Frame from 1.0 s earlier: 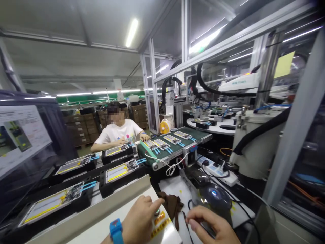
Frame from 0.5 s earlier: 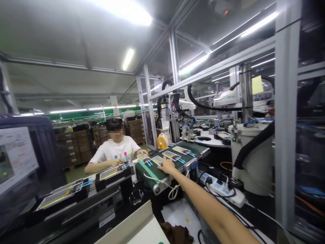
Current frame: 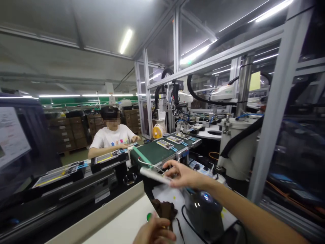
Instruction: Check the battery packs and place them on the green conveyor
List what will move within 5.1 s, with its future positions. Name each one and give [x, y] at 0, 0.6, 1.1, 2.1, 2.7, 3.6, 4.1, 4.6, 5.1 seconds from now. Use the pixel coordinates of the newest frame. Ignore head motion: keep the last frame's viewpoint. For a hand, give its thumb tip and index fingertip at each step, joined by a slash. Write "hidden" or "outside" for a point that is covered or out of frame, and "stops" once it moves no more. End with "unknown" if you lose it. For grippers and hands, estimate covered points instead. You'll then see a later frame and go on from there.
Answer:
battery pack with circuit board and blue tabs: [155, 176] [173, 241] outside outside outside outside outside [174, 243] outside
left hand: [150, 207]/[171, 233] [173, 241]/[168, 226] [173, 241]/[167, 226] outside/[171, 235] outside/[170, 233] outside/[169, 233] unknown
right hand: [169, 187]/[164, 170] [181, 223]/[176, 219] [187, 224]/[187, 231] outside outside outside/[180, 236] [232, 214]/[229, 212] [222, 206]/[223, 208] [172, 240]/[171, 241]

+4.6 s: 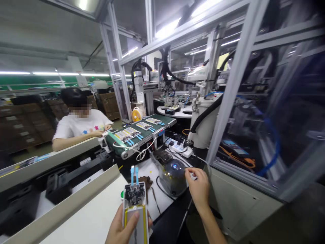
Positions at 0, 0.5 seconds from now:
battery pack with circuit board and blue tabs: [136, 213] [134, 221]
right hand: [185, 170]/[186, 171] [140, 207]/[138, 208]

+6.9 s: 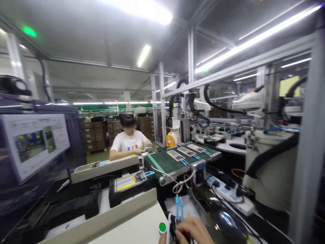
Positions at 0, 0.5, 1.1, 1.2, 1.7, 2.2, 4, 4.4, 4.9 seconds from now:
battery pack with circuit board and blue tabs: outside [174, 243] outside outside outside outside outside outside outside

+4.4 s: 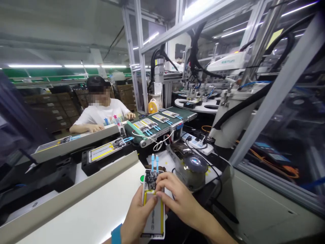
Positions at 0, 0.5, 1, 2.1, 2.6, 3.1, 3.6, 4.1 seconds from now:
battery pack with circuit board and blue tabs: [153, 203] [151, 203] [151, 202] [123, 188] [61, 190] outside stops
left hand: [158, 191]/[156, 185] [157, 192]/[157, 185] [154, 189]/[155, 186] [134, 200]/[132, 167] unknown
right hand: [160, 194]/[157, 196] [158, 192]/[156, 194] [164, 188]/[160, 177] [160, 186]/[158, 175] unknown

